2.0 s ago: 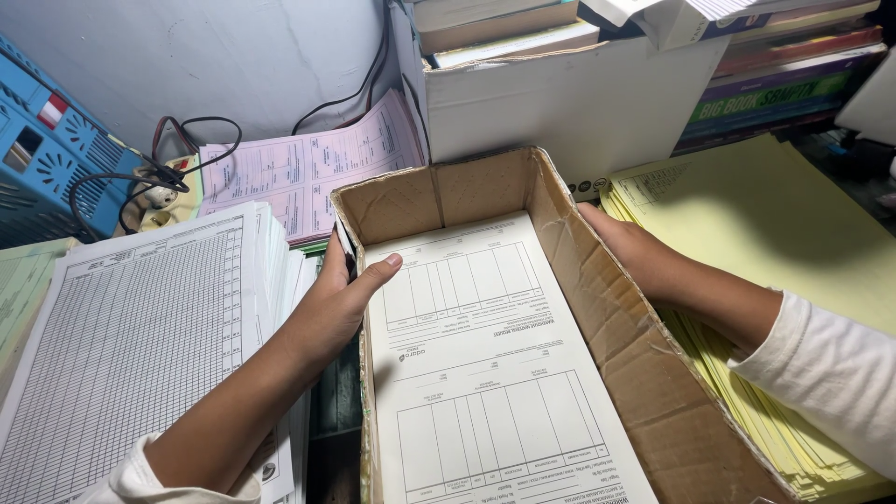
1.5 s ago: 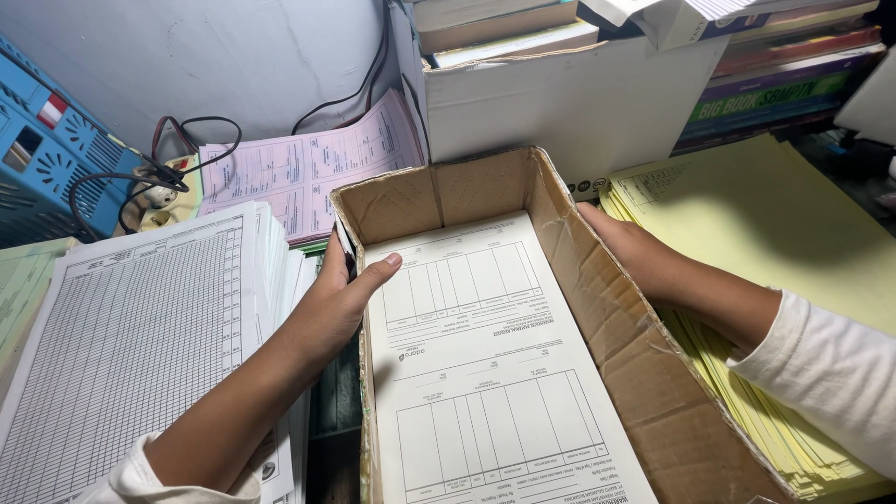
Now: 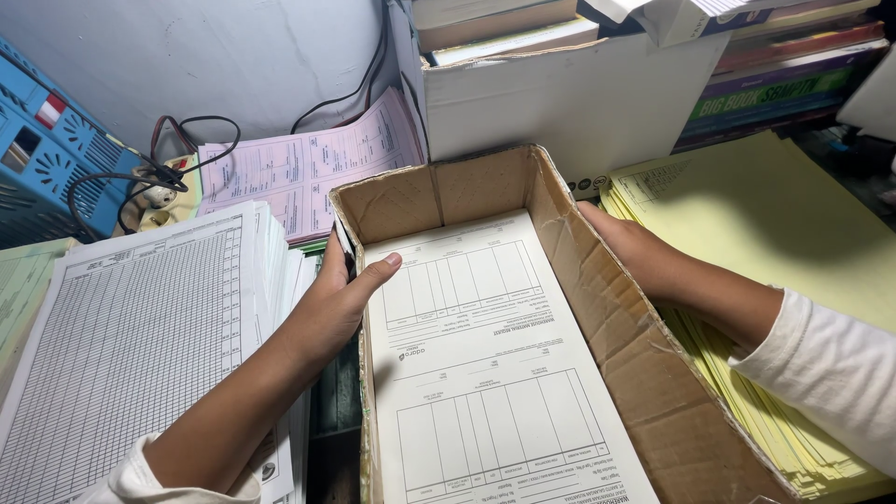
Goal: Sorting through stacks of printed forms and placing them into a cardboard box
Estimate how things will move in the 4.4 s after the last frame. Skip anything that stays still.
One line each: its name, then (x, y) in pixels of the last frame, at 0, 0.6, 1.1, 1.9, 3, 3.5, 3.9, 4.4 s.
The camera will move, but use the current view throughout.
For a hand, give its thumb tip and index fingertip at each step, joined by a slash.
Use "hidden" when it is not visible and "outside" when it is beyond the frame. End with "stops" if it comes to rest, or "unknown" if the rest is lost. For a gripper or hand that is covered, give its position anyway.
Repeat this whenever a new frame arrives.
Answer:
right hand: (570, 237)/(556, 232) (569, 227)/(553, 235) (574, 244)/(558, 229) (574, 230)/(557, 232) (576, 237)/(556, 230) (571, 217)/(553, 229) (568, 210)/(553, 234) (571, 229)/(556, 235)

